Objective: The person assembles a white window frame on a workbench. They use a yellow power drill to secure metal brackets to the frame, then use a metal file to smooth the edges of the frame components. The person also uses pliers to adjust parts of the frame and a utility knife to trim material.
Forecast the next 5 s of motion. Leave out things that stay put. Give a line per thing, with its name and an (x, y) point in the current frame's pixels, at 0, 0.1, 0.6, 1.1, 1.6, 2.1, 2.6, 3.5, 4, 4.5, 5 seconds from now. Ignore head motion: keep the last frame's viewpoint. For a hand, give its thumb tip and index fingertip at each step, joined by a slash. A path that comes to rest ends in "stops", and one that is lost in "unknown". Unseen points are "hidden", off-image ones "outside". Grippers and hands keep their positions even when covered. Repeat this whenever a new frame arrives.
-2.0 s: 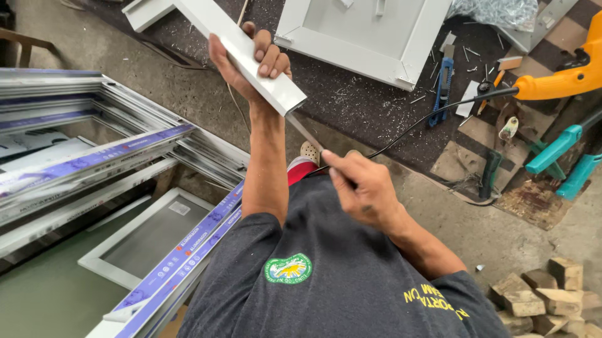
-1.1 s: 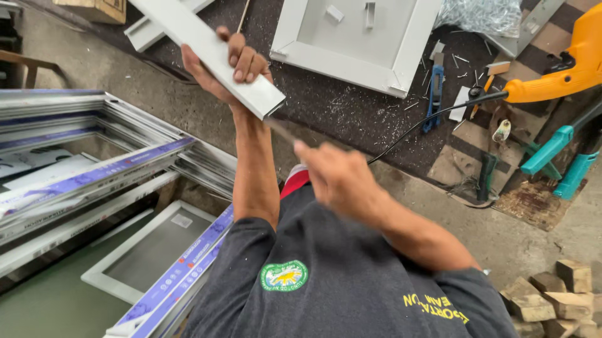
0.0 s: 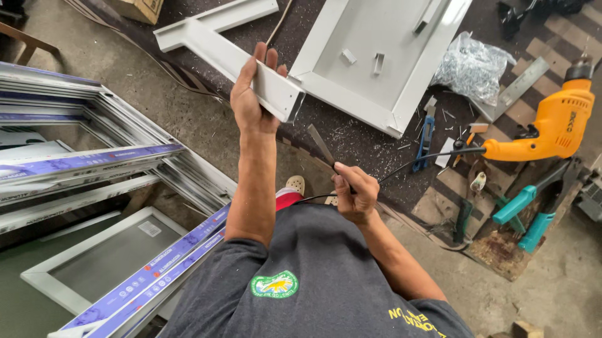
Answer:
white aluminium profile: (240, 68) (245, 71) (236, 87) (264, 44) (291, 24) stops
white aluminium profile: (218, 20) (218, 20) (218, 20) (218, 20) (218, 20) outside (401, 118) (308, 45) (308, 41) (313, 35) (316, 31)
flat metal file: (326, 153) (324, 152) (305, 147) (357, 145) (392, 168) (426, 175) (428, 138) (330, 152) (334, 127) (319, 132) (315, 137)
left hand: (248, 63)/(250, 51) (251, 60)/(259, 49) (256, 81)/(256, 74) (265, 56)/(259, 47) (235, 28)/outside (250, 22)/(280, 14) (326, 121)/(352, 96) (282, 50)/(306, 37) (279, 53)/(299, 42) (279, 50)/(301, 45) (278, 44)/(303, 40)
right hand: (339, 174)/(338, 163) (335, 172)/(331, 162) (326, 148)/(317, 142) (363, 166)/(364, 152) (389, 193)/(396, 179) (410, 192)/(420, 182) (401, 177)/(421, 158) (346, 190)/(344, 171) (337, 158)/(333, 134) (331, 159)/(326, 131) (332, 164)/(328, 135)

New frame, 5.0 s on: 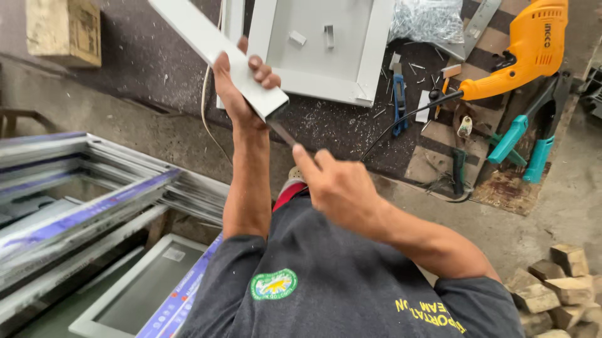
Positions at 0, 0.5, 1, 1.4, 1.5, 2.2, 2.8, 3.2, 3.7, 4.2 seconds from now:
white aluminium profile: (218, 52) (227, 49) (235, 55) (234, 71) (236, 73) (205, 95) (204, 72) (202, 54) (172, 31) (268, 59)
flat metal file: (287, 138) (293, 127) (309, 114) (353, 156) (344, 157) (306, 134) (326, 155) (279, 119) (407, 153) (508, 173)
left hand: (223, 57)/(247, 44) (224, 53)/(249, 39) (233, 58)/(257, 40) (217, 65)/(247, 48) (219, 67)/(250, 50) (209, 98)/(228, 75) (221, 61)/(210, 55) (219, 49)/(205, 47) (223, 62)/(204, 40) (264, 102)/(263, 99)
right hand: (314, 158)/(299, 132) (316, 160)/(302, 132) (325, 153)/(313, 124) (388, 185)/(378, 168) (382, 187)/(373, 171) (330, 160)/(316, 142) (353, 175)/(347, 165) (298, 138)/(291, 126) (398, 176)/(402, 163) (493, 195)/(504, 191)

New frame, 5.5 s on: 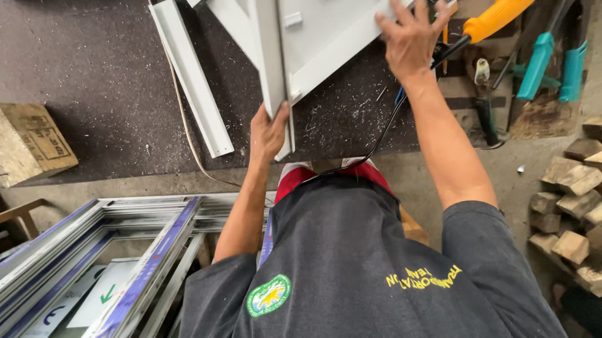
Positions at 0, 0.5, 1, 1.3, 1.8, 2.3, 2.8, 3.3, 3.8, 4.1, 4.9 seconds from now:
white aluminium profile: (273, 66) (224, 38) (293, 11) outside outside outside outside outside outside outside outside
yellow power drill: (499, 14) (499, 14) (499, 14) (499, 14) (499, 14) (499, 14) (499, 14) (499, 14) (499, 14) (499, 14) (513, 6)
white framed panel: (315, 23) outside stops
small silver rivet: (382, 94) (384, 93) (387, 91) (398, 90) (417, 87) (436, 84) (431, 83) (428, 86) (429, 85) (431, 86) hidden
left hand: (282, 104)/(281, 100) (278, 70)/(281, 51) (334, 44)/(335, 35) outside outside outside outside outside outside outside (418, 0)/outside
right hand: (392, 34)/(379, 23) (368, 91)/(374, 76) (383, 109)/(386, 97) (423, 108)/(428, 94) (458, 83)/(460, 68) (454, 77)/(456, 62) (448, 85)/(450, 71) (449, 89)/(452, 73) (447, 90)/(452, 75) (461, 79)/(468, 63) outside

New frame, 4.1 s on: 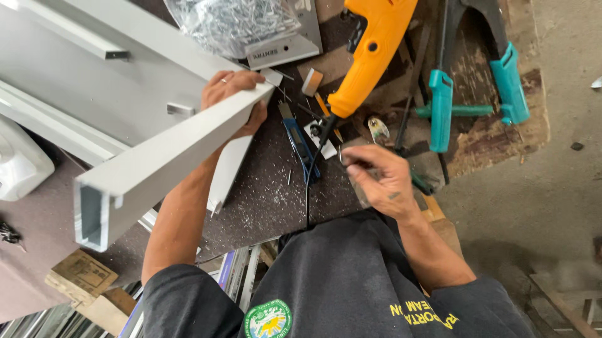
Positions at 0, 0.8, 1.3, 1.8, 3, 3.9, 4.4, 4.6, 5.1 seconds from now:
white aluminium profile: (179, 153) (168, 183) (143, 140) (162, 115) (179, 152) (214, 139) (210, 145) (207, 145) (196, 149)
yellow power drill: (378, 33) (386, 18) (441, 112) (378, 166) (376, 154) (381, 156) (378, 158) stops
small silver rivet: (340, 155) hidden hidden (368, 52) stops
left hand: (262, 95)/(254, 84) (265, 99)/(254, 92) (271, 91)/(262, 80) (270, 83)/(259, 73) (274, 84)/(264, 72) (281, 81)/(272, 69) (279, 83)/(269, 71) (278, 84)/(269, 73) (274, 86)/(266, 74)
right hand: (352, 166)/(350, 147) (400, 19)/(367, 15) (417, 172)/(418, 132) (384, 216)/(382, 185) (386, 198)/(386, 172) (389, 200)/(385, 178) stops

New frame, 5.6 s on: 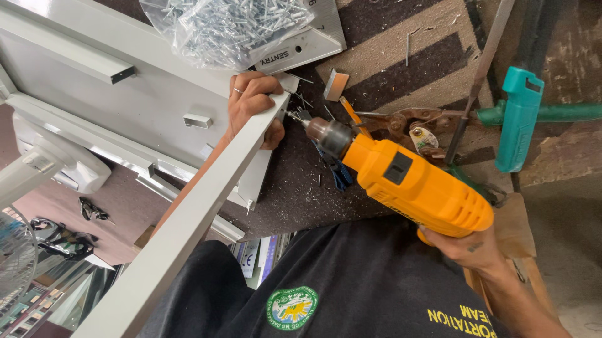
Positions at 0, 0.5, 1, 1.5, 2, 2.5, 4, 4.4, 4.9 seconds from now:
white aluminium profile: (193, 208) (179, 217) (171, 188) (186, 218) (252, 185) (286, 1) outside (103, 75) (62, 47)
yellow power drill: (410, 185) (443, 208) (450, 96) (431, 75) (328, 110) stops
small silver rivet: hidden hidden hidden hidden hidden hidden (199, 54) (193, 80) (245, 32)
left hand: (281, 110)/(270, 101) (283, 112)/(272, 105) (274, 118)/(263, 112) (279, 127)/(267, 123) (297, 128)/(287, 122) (307, 92)/(292, 71) (238, 28)/outside (203, 40)/(198, 36) (233, 8)/outside
right hand: (424, 227)/(427, 199) (450, 255)/(462, 205) (428, 132)/(416, 80) (392, 126)/(427, 68) (266, 87)/(251, 78) outside (212, 13)/outside (215, 52)/(214, 38) (259, 19)/(273, 2)

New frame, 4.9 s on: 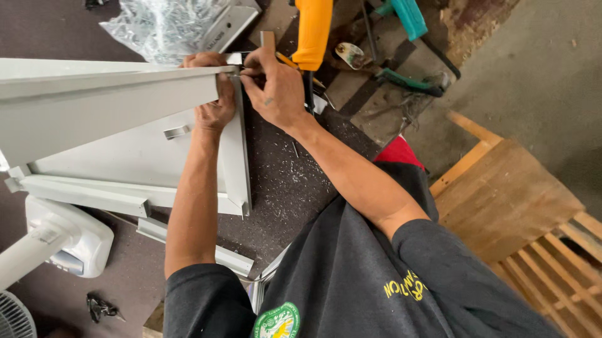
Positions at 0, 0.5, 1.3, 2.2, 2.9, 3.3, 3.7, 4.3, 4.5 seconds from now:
white aluminium profile: (108, 105) (162, 50) outside (190, 24) (201, 28) (135, 44) (152, 49) (193, 33) (215, 30)
hand riveter with teal grips: (411, 17) (411, 17) (411, 17) (411, 17) (395, 74) (387, 106) (302, 110) (303, 102) (305, 107)
small silver rivet: (240, 72) (205, 82) hidden hidden hidden (250, 59) (250, 59) hidden hidden
left hand: (226, 70)/(220, 64) (221, 69)/(213, 52) (256, 57)/(234, 25) (237, 49)/(235, 51) (246, 53)/(243, 54) (235, 45)/(232, 41) (238, 46)/(237, 39) (242, 39)/(241, 38) (245, 43)/(239, 38)
right hand: (242, 75)/(251, 62) (223, 78)/(225, 56) (241, 76)/(245, 45) outside unknown

